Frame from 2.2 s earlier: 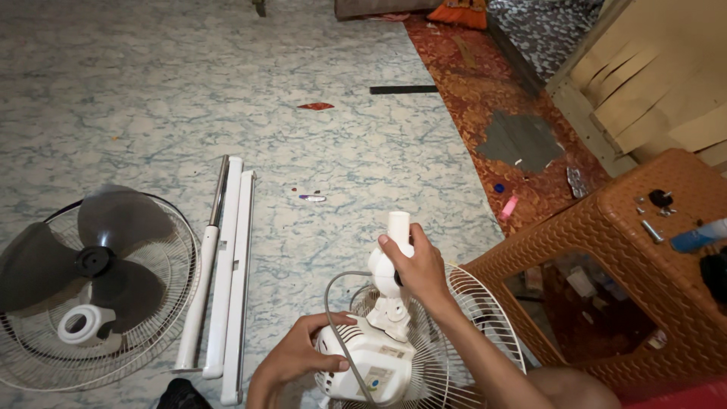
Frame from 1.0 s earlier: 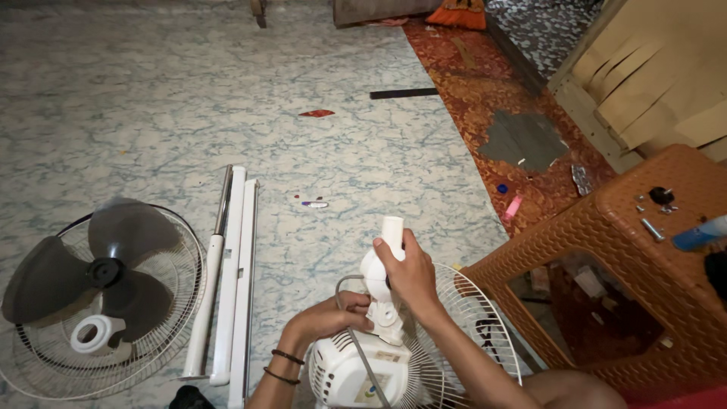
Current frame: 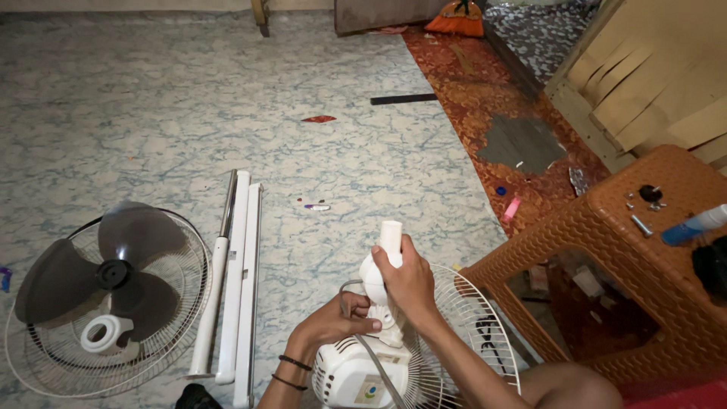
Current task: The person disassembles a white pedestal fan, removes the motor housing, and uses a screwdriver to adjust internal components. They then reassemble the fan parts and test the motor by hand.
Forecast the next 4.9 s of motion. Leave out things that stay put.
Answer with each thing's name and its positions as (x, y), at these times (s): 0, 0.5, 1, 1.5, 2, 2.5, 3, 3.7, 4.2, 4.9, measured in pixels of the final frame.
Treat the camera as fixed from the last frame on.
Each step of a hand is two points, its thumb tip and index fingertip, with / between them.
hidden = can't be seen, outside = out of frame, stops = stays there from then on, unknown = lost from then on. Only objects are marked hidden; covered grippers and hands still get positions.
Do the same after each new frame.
white fan motor head with neck and rear grille: (379, 353) (381, 357) (380, 356) (381, 355) (365, 357) (360, 360) (361, 362) (363, 362) (362, 360) (370, 350)
left hand: (380, 327)/(383, 321) (380, 330)/(374, 327) (379, 333)/(387, 323) (377, 332)/(385, 321) (362, 333)/(366, 322) (355, 342)/(361, 325) (356, 343)/(361, 325) (355, 343)/(360, 327) (356, 340)/(361, 323) (353, 324)/(362, 315)
right hand: (376, 249)/(389, 249) (377, 251)/(391, 250) (381, 253)/(393, 250) (378, 250)/(390, 250) (350, 254)/(367, 250) (340, 263)/(346, 251) (340, 271)/(349, 259) (343, 268)/(352, 258) (342, 270)/(349, 256) (369, 257)/(369, 252)

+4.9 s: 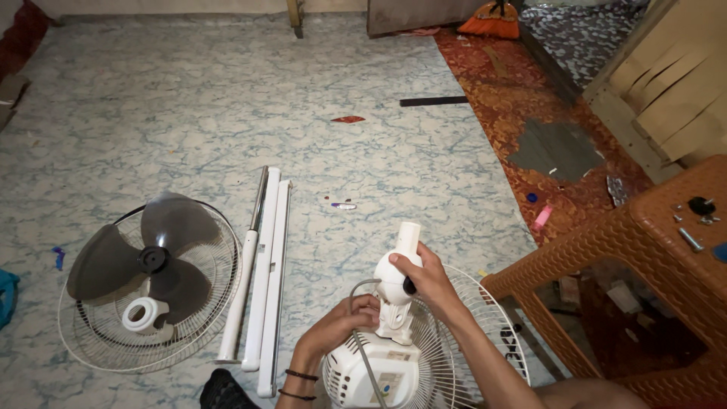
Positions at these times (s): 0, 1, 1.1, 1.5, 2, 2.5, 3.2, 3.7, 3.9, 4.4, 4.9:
white fan motor head with neck and rear grille: (391, 350) (396, 343) (397, 343) (409, 346) (425, 360) (433, 368) (434, 367) (432, 367) (429, 368) (424, 364) (419, 360)
left hand: (375, 323)/(384, 315) (391, 342)/(399, 310) (395, 342)/(400, 308) (420, 341)/(426, 320) (445, 362)/(434, 322) (459, 386)/(442, 328) (457, 390)/(444, 334) (451, 388)/(442, 334) (446, 386)/(441, 338) (438, 377)/(442, 337) (433, 373)/(436, 330)
right hand: (394, 257)/(393, 252) (429, 260)/(413, 260) (435, 274)/(417, 271) (414, 320)/(418, 298) (441, 322)/(434, 306) (459, 325)/(449, 304) (498, 279)/(481, 271) (490, 288)/(481, 271) (488, 293)/(480, 273) (475, 295)/(472, 271) (466, 296)/(470, 272)

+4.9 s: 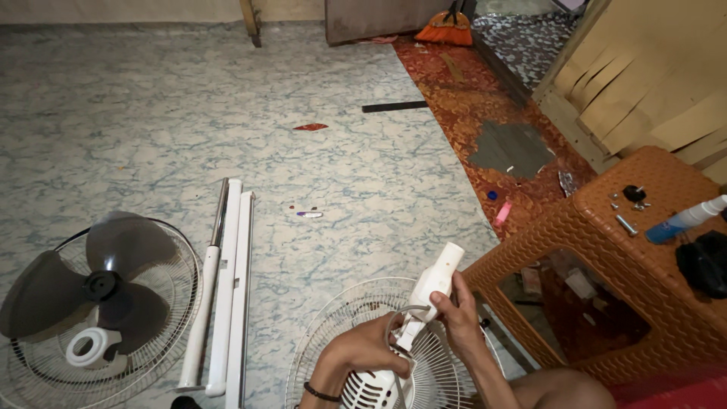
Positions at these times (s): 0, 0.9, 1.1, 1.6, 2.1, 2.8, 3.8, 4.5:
white fan motor head with neck and rear grille: (392, 359) (390, 358) (382, 359) (356, 360) (342, 364) (352, 364) (357, 367) (361, 368)
left hand: (405, 370)/(407, 328) (374, 357)/(403, 322) (360, 358)/(393, 320) (312, 366)/(358, 317) (298, 371)/(345, 319) (351, 349)/(362, 321) (358, 350)/(361, 329) (362, 353)/(358, 333)
right hand: (433, 292)/(437, 269) (426, 307)/(432, 264) (409, 315)/(421, 260) (378, 314)/(363, 256) (353, 310)/(344, 264) (360, 305)/(366, 262) (370, 313)/(363, 262) (353, 298)/(349, 281)

